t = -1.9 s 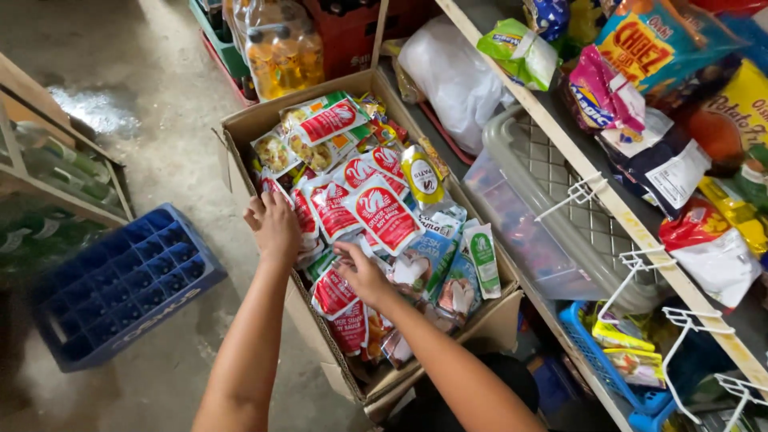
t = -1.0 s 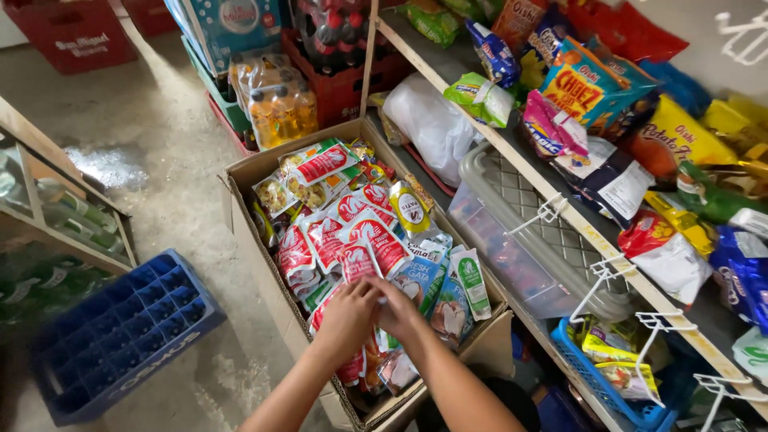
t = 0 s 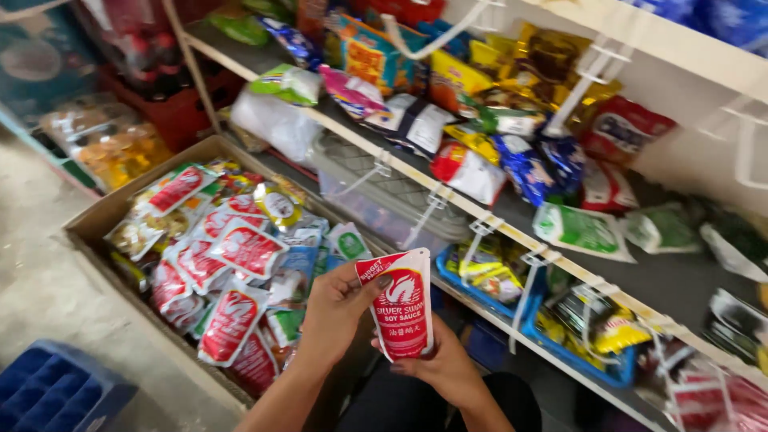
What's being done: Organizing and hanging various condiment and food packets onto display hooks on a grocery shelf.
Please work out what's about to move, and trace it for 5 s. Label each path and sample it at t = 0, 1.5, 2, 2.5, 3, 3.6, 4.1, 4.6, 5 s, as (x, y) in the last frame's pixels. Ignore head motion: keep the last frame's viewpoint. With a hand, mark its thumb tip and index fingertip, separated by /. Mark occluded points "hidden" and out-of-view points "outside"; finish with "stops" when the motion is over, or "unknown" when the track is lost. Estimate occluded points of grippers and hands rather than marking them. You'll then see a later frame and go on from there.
red Silver Swan soy sauce pouch: (400, 306) outside outside outside outside outside outside stops
left hand: (383, 281)/(391, 277) outside outside outside outside outside outside (515, 380)/(522, 369) (296, 278)/(301, 271)
right hand: (394, 364)/(394, 315) outside outside outside outside outside outside outside (349, 322)/(342, 298)

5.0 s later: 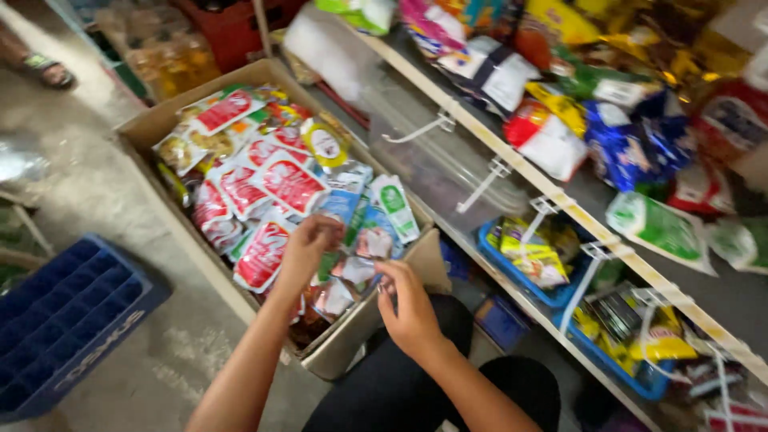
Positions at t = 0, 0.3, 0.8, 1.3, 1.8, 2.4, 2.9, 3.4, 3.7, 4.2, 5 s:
red Silver Swan soy sauce pouch: (226, 112) (226, 112) (226, 112) (226, 112) (226, 112) (223, 119) (216, 118) (329, 242) (399, 322) outside outside
left hand: (332, 233)/(337, 226) (226, 208)/(216, 197) (257, 147)/(248, 130) (267, 138)/(261, 127) (250, 160)/(241, 151) (212, 125)/(186, 113) (233, 130)/(215, 127) (330, 272)/(328, 239) (410, 363)/(425, 328) outside outside
right hand: (382, 289)/(380, 265) (299, 248)/(295, 219) (281, 149)/(278, 124) (276, 164)/(277, 144) (261, 191)/(269, 152) (263, 183)/(264, 152) (277, 178)/(276, 158) (350, 199)/(344, 194) (426, 298)/(409, 290) outside outside

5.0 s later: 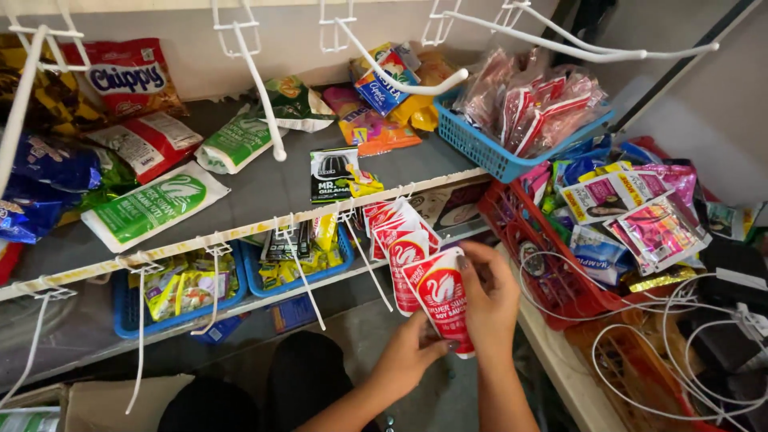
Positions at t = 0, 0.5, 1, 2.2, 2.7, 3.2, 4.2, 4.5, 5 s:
red Silver Swan soy sauce pouch: (446, 300) (440, 287) (424, 286) (380, 273) stops
green Silver Swan vinegar pouch: (26, 422) (26, 422) (26, 422) (26, 422) (26, 422) outside outside outside (291, 393)
left hand: (448, 345)/(448, 318) (447, 334)/(445, 308) (437, 329)/(435, 306) (244, 397)/(248, 377) outside outside outside outside outside/(258, 391)
right hand: (466, 262)/(465, 252) (458, 249)/(456, 236) (435, 252)/(436, 240) unknown

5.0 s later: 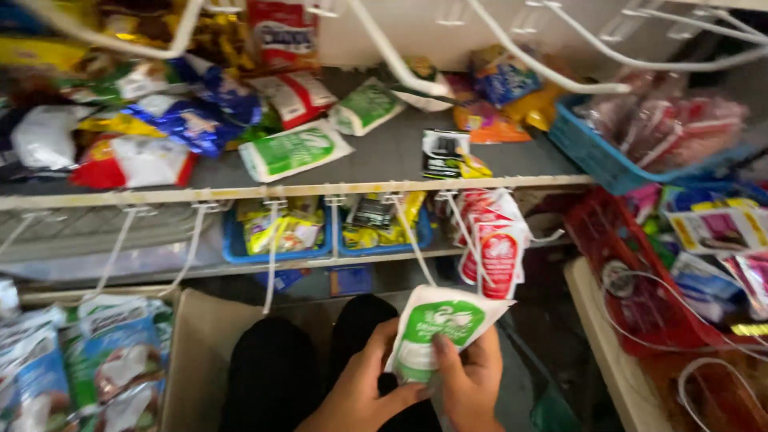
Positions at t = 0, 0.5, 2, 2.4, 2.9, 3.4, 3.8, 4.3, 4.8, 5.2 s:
green Silver Swan vinegar pouch: (439, 332) (541, 332) (538, 285) (535, 283) (513, 280) (505, 261) (505, 263) (505, 263) hidden hidden
left hand: (424, 389)/(413, 323) (513, 376)/(512, 335) (538, 318)/(539, 308) (535, 317)/(537, 307) (519, 318)/(507, 290) (506, 299)/(488, 267) (451, 312)/(444, 290) (263, 336)/(265, 322) outside outside
right hand: (438, 340)/(448, 313) (591, 317)/(585, 300) (566, 243)/(576, 231) (558, 241)/(569, 229) (531, 243)/(540, 235) (524, 233)/(537, 225) (564, 255)/(583, 247) (360, 387)/(343, 378) (105, 409)/(79, 387) outside

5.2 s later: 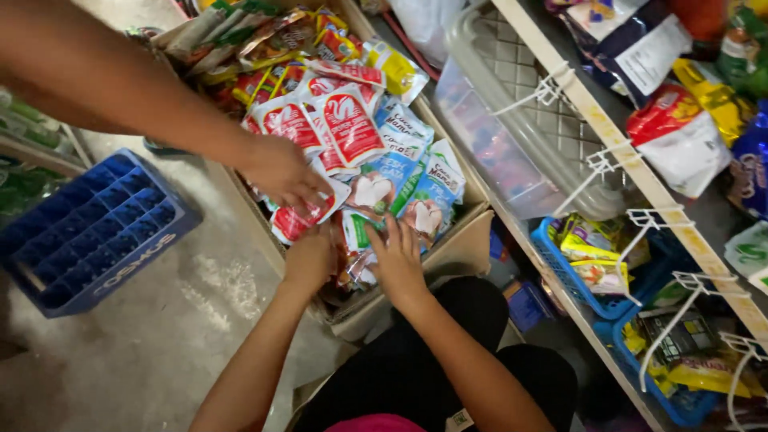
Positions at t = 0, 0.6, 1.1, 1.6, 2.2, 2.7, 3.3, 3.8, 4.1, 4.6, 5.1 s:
green Silver Swan vinegar pouch: (358, 230) (358, 230) (358, 230) (411, 225) (467, 224) (397, 232) (384, 238) (437, 239) (478, 315) outside outside
blue Coco Mama pouch: (431, 198) (431, 198) (431, 198) (431, 198) (431, 198) (423, 191) (412, 188) (422, 184) stops
left hand: (329, 243)/(326, 230) (343, 215)/(328, 213) (338, 213)/(331, 201) (376, 276)/(374, 251) (384, 196)/(381, 172) (439, 133)/(423, 126) (421, 140)/(410, 139) (400, 252)/(398, 238) (465, 345)/(470, 302) outside outside
right hand: (376, 260)/(370, 224) (396, 243)/(366, 216) (386, 252)/(386, 227) (409, 239)/(400, 229) (467, 229)/(471, 216) (394, 237)/(408, 207) (392, 258)/(403, 218) (498, 244)/(467, 220) (528, 316)/(509, 294) outside outside

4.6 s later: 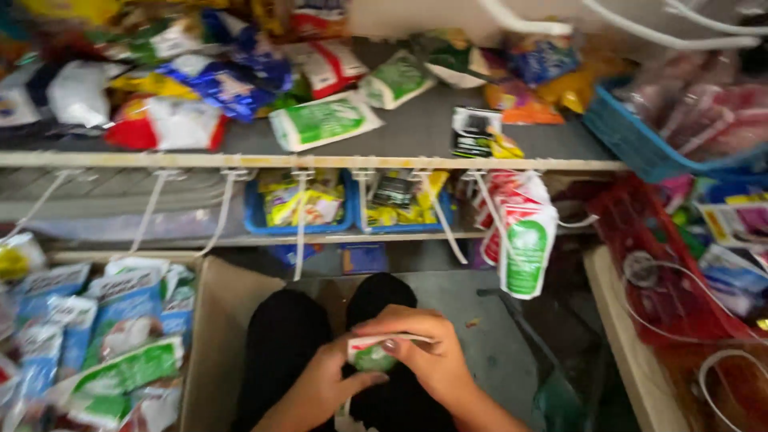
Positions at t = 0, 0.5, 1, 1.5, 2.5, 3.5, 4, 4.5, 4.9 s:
green Silver Swan vinegar pouch: (376, 354) (541, 321) (591, 291) (590, 255) (557, 259) (545, 253) (538, 244) (528, 238) (539, 245)
bunch of red soy sauce pouches: (510, 200) (510, 200) (510, 200) (510, 200) (510, 200) (510, 200) (514, 196) (521, 187) (520, 195)
left hand: (378, 380)/(375, 339) (525, 364)/(522, 343) (574, 326)/(575, 303) (574, 296)/(576, 270) (546, 288)/(535, 261) (540, 272)/(539, 274) (489, 211)/(483, 202) (495, 218)/(489, 211) (472, 299)/(473, 289)
right hand: (386, 346)/(366, 338) (595, 290)/(552, 277) (614, 265)/(627, 250) (613, 229)/(621, 217) (576, 240)/(584, 226) (556, 223)/(557, 211) (547, 209)/(559, 183) (541, 209)/(544, 190) (532, 285)/(544, 277)

